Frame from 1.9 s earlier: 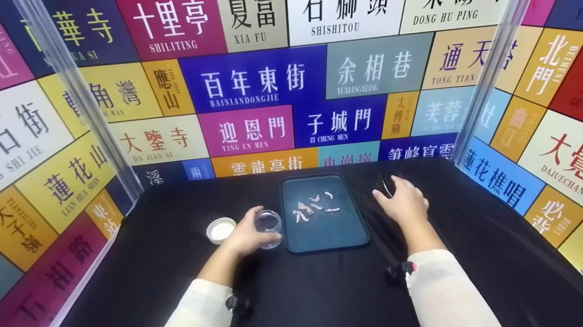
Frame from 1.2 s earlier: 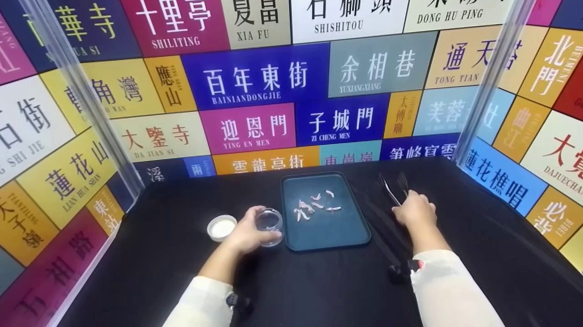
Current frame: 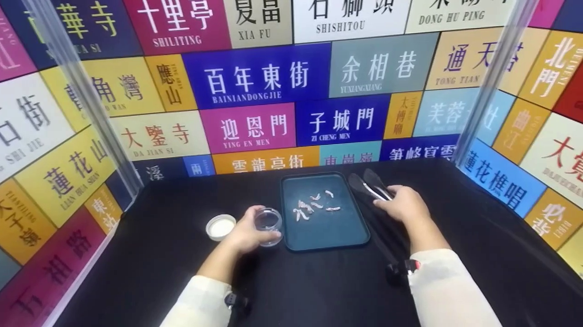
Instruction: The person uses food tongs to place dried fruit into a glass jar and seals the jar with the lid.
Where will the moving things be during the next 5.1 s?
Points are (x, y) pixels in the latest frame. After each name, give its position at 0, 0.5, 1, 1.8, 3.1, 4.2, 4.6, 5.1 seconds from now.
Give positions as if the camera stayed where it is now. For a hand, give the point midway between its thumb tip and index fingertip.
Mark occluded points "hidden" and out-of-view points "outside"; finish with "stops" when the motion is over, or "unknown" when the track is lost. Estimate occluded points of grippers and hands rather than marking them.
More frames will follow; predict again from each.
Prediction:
metal tongs with black tips: (376, 189) (355, 201) (353, 207) (353, 208) (324, 194) (295, 206) (292, 209) (295, 206)
dried fruit strip: (332, 209) (332, 209) (331, 209) (330, 208) (298, 190) (264, 203) (265, 210) hidden
right hand: (387, 190) (372, 204) (371, 210) (372, 210) (342, 195) (310, 206) (306, 209) (311, 206)

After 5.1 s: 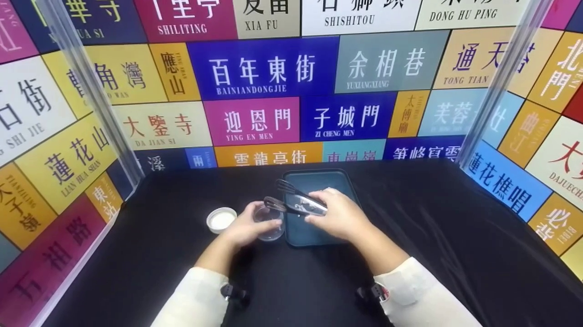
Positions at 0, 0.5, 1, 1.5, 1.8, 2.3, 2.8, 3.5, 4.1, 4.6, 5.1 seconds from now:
metal tongs with black tips: (297, 201) (314, 190) (329, 185) (343, 187) (347, 197) (346, 197) (348, 196) (347, 191) (339, 185) (328, 184) (315, 186)
dried fruit strip: (330, 190) (330, 190) (330, 190) (330, 190) (330, 190) (330, 190) (328, 191) (326, 185) (318, 180) (304, 178) (288, 180)
right hand: (313, 202) (329, 193) (344, 187) (359, 189) (364, 194) (362, 198) (364, 198) (363, 193) (355, 188) (345, 186) (332, 188)

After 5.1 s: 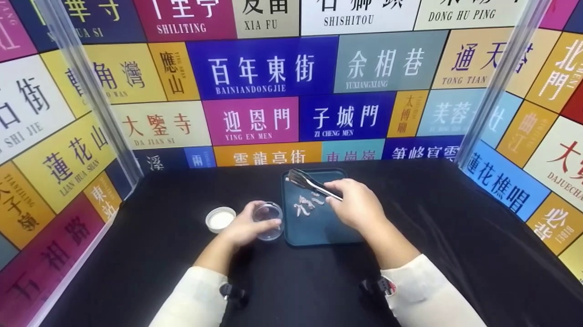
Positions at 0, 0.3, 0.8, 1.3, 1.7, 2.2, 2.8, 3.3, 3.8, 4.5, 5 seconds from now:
metal tongs with black tips: (314, 185) (308, 186) (299, 192) (289, 202) (288, 205) (289, 203) (303, 192) (318, 187) (330, 188) (335, 194) (335, 197)
dried fruit strip: (287, 179) (280, 181) (269, 188) (257, 198) hidden hidden hidden hidden hidden hidden hidden
right hand: (331, 187) (326, 189) (315, 195) (306, 203) (304, 206) (306, 203) (320, 193) (335, 188) (347, 190) (353, 195) (350, 198)

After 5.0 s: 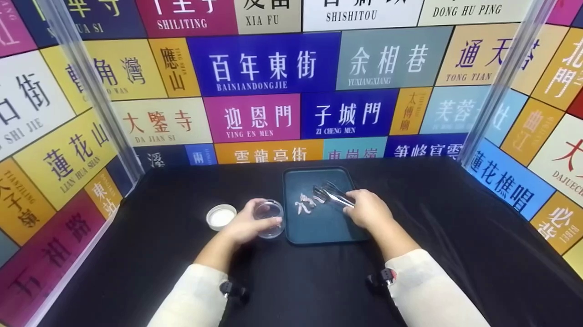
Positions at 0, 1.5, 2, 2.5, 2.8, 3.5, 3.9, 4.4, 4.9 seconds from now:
metal tongs with black tips: (336, 195) (336, 196) (336, 196) (337, 195) (337, 193) (332, 186) (326, 185) (316, 187) (306, 189)
dried fruit strip: (318, 192) (318, 192) (318, 192) (320, 189) (319, 186) (314, 180) (306, 177) (294, 178) (282, 182)
right hand: (352, 196) (355, 196) (352, 196) (354, 196) (353, 194) (349, 188) (342, 187) (332, 190) (322, 192)

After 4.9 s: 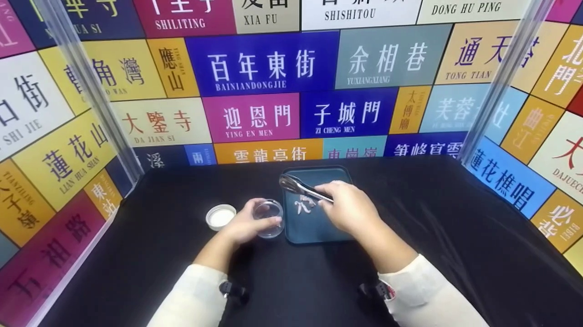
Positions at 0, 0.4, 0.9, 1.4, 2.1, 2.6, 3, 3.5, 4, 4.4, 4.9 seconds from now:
metal tongs with black tips: (305, 189) (294, 199) (288, 203) (288, 203) (310, 190) (326, 188) (333, 191) (338, 196) (340, 195) stops
dried fruit strip: (281, 182) (268, 192) (262, 198) hidden hidden hidden hidden hidden hidden hidden hidden
dried fruit strip: (317, 200) (317, 200) (317, 200) (317, 200) (317, 200) (317, 200) (317, 200) (317, 200) (322, 192) (321, 192) (319, 186)
right hand: (322, 192) (311, 200) (304, 205) (305, 203) (325, 192) (341, 190) (348, 192) (354, 198) (356, 197) stops

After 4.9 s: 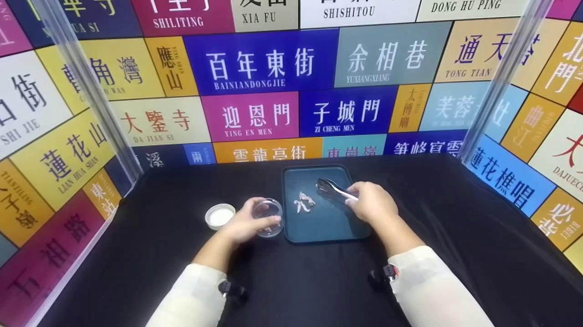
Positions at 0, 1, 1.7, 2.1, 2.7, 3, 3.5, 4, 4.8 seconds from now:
metal tongs with black tips: (337, 190) (330, 187) (320, 187) (312, 190) (296, 198) (290, 203) (288, 201) (294, 194) (313, 189)
dried fruit strip: (318, 185) (309, 181) (297, 182) (287, 184) (270, 194) (265, 199) hidden hidden hidden
right hand: (354, 192) (346, 189) (336, 190) (327, 192) (312, 200) (306, 203) (303, 202) (309, 195) (330, 190)

